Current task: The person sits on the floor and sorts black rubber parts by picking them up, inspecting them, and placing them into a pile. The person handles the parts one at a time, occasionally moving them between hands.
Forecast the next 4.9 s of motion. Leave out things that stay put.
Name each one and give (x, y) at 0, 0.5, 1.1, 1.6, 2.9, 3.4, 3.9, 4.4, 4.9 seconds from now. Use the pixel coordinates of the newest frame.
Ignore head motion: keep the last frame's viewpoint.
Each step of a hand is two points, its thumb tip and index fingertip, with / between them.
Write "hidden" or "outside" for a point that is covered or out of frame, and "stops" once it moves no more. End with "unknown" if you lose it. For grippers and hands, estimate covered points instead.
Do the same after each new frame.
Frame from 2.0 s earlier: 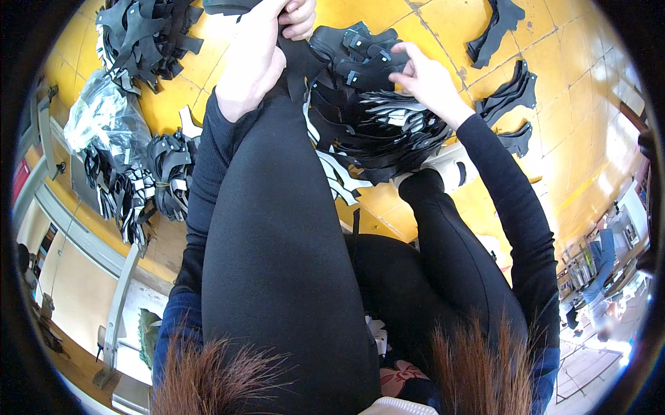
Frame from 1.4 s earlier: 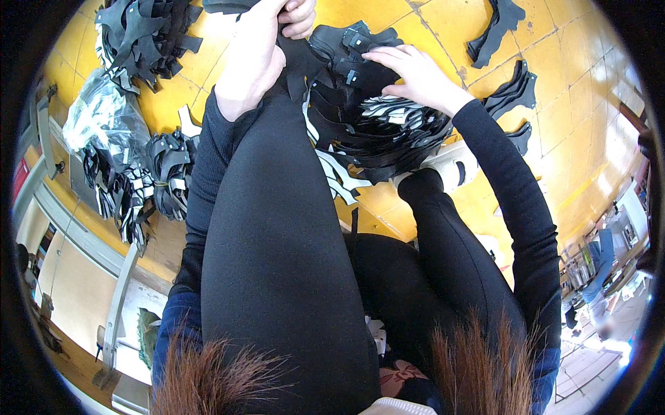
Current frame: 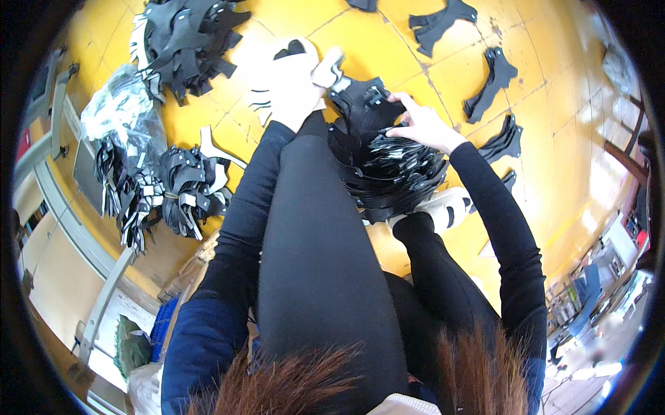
black Y-shaped rubber part: (328, 68) (325, 60) stops
right hand: (390, 133)/(392, 104) (386, 118)/(400, 115) (382, 124)/(373, 78) (380, 113)/(355, 71) (385, 121)/(377, 105) (378, 136)/(372, 123) (383, 129)/(388, 140) (382, 135)/(379, 106) (391, 151)/(382, 144)

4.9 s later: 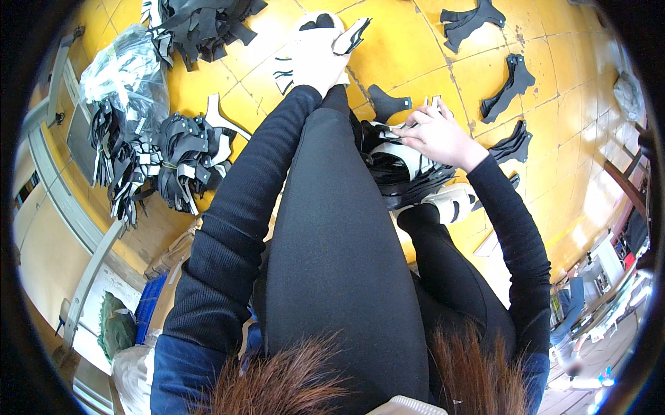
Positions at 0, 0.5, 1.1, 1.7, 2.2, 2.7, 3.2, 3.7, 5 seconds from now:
black Y-shaped rubber part: (352, 36) (348, 37) (355, 39) (551, 166) (511, 236) (475, 232) (509, 248) stops
small stack of black rubber parts: hidden hidden hidden hidden hidden hidden hidden (434, 148) (420, 103)
left hand: (347, 41)/(339, 37) (345, 41)/(335, 39) (322, 36)/(316, 32) (460, 90)/(440, 102) (477, 220)/(477, 208) (439, 136)/(437, 130) (410, 177)/(409, 150) (415, 173)/(413, 164) (425, 120)/(423, 115)
right hand: (405, 142)/(396, 133) (428, 123)/(421, 96) (452, 187)/(456, 177) (464, 192)/(469, 178) (473, 228)/(476, 221) (458, 226)/(463, 229) (434, 173)/(442, 164) (428, 185)/(430, 182) (463, 162)/(462, 156)

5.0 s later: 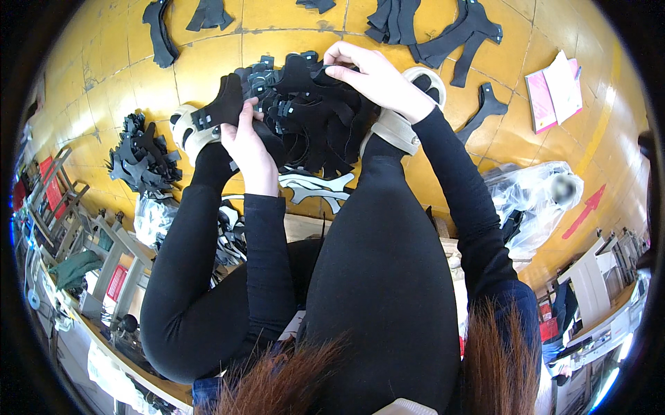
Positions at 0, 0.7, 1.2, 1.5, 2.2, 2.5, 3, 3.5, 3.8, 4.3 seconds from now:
small stack of black rubber parts: (223, 106) (241, 88) (244, 89) (257, 84) (264, 85) (267, 82) (266, 76) (288, 88) (292, 95) (260, 74)
black rubber part with stickers: (303, 75) (308, 72) (323, 69) (320, 74) (370, 44) (437, 23) (365, 60) (401, 54) (445, 18) (447, 28)
black rubber part with stickers: hidden hidden hidden (316, 80) (320, 93) (323, 95) (329, 98) (344, 100) (399, 22) (390, 20)
left hand: (247, 102)/(246, 98) (271, 88)/(259, 83) (274, 96)/(265, 89) (301, 97)/(275, 69) (295, 89)/(279, 86) (294, 98)/(283, 92) (293, 95)/(285, 86) (323, 101)/(313, 89) (312, 111)/(298, 100) (271, 76)/(283, 81)
right hand: (330, 74)/(329, 68) (325, 82)/(326, 75) (348, 73)/(349, 68) (336, 90)/(341, 80) (366, 56)/(364, 54) (438, 38)/(432, 21) (354, 80)/(351, 78) (372, 69)/(377, 65) (425, 15)/(429, 17) (449, 10)/(449, 7)

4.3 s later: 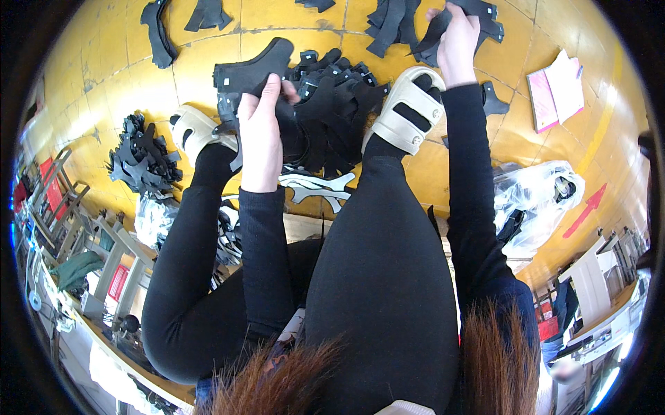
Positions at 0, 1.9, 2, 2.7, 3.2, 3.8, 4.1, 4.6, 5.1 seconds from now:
small stack of black rubber parts: (258, 75) (204, 124) (204, 124) (207, 89) (188, 94) (217, 94) stops
black rubber part with stickers: (447, 26) (463, 26) stops
black rubber part with white backing: (316, 189) (316, 189) (316, 189) (316, 189) (316, 189) (316, 189) (305, 185) (304, 189) (299, 138)
left hand: (269, 76)/(281, 81) (222, 134)/(229, 118) (220, 131)/(226, 122) (224, 98)/(231, 105) (209, 97)/(219, 99) (233, 103)/(240, 108) (236, 107)/(243, 113) (235, 109)/(242, 117) (238, 108)/(245, 112)
right hand: (450, 8)/(449, 5) (385, 83)/(380, 67) (382, 84)/(377, 68) (353, 92)/(344, 80) (302, 172)/(292, 167) (344, 219)/(326, 204) (321, 192)/(297, 189) (322, 196)/(309, 188) (329, 148)/(324, 137)

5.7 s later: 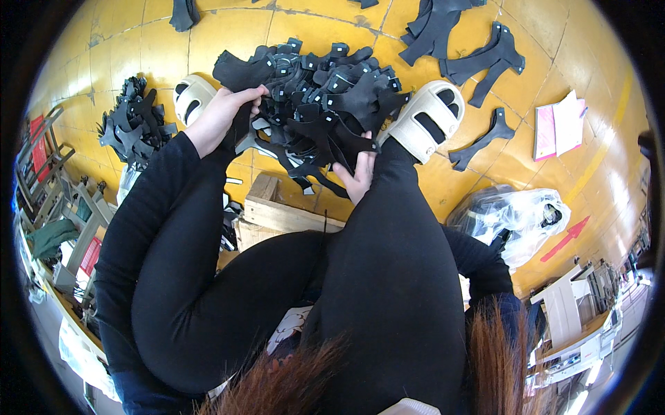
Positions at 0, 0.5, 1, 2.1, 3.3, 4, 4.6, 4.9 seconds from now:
small stack of black rubber parts: (242, 73) (243, 76) (253, 68) (270, 53) (151, 35) (207, 38) (273, 86) (262, 124)
black rubber part with white backing: (322, 133) (318, 133) (320, 123) (344, 23) (433, 11) stops
left hand: (260, 89)/(265, 95) (260, 92)/(266, 99) (272, 84)/(275, 92) (302, 83)/(294, 74) (160, 20)/(162, 23) (235, 43)/(230, 54) (285, 101)/(275, 109) (296, 148)/(317, 142)
right hand: (336, 165)/(366, 135) (408, 189)/(411, 186) (323, 126)/(309, 121) (366, 32)/(361, 29) (442, 54)/(433, 45) (377, 201)/(370, 197) (333, 162)/(326, 147) (322, 178)/(319, 168)

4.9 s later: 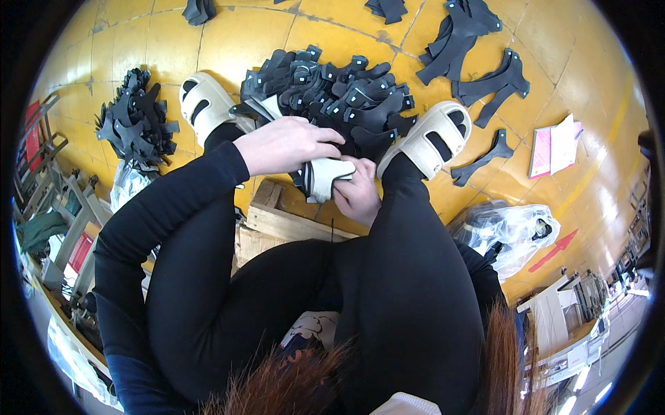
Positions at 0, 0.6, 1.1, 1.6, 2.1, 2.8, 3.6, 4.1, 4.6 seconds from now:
small stack of black rubber parts: (279, 130) (126, 13) (164, 7) (181, 2) (182, 56) (272, 125) (286, 172) (285, 77) (298, 108)
black rubber part with white backing: (322, 183) (313, 179) (319, 176) (319, 177) (322, 180) (316, 179) (355, 152) (348, 138) (374, 143)
black rubber part with white backing: (255, 146) (255, 146) (255, 146) (255, 146) (255, 146) (255, 146) (278, 173) (272, 135) (339, 128)
left hand: (311, 157)/(334, 153) (167, 2)/(170, 1) (175, 6)/(175, 4) (187, 2)/(188, 1) outside (270, 141)/(273, 130) (278, 182)/(275, 173) (315, 94)/(312, 113) (335, 73)/(342, 90)
right hand: (331, 187)/(330, 178) (333, 183)/(322, 177) (334, 190)/(325, 187) (330, 194)/(325, 192) (344, 207)/(325, 200) (323, 196)/(319, 187) (332, 214)/(328, 212) (331, 181)/(329, 149) (332, 177)/(343, 140)

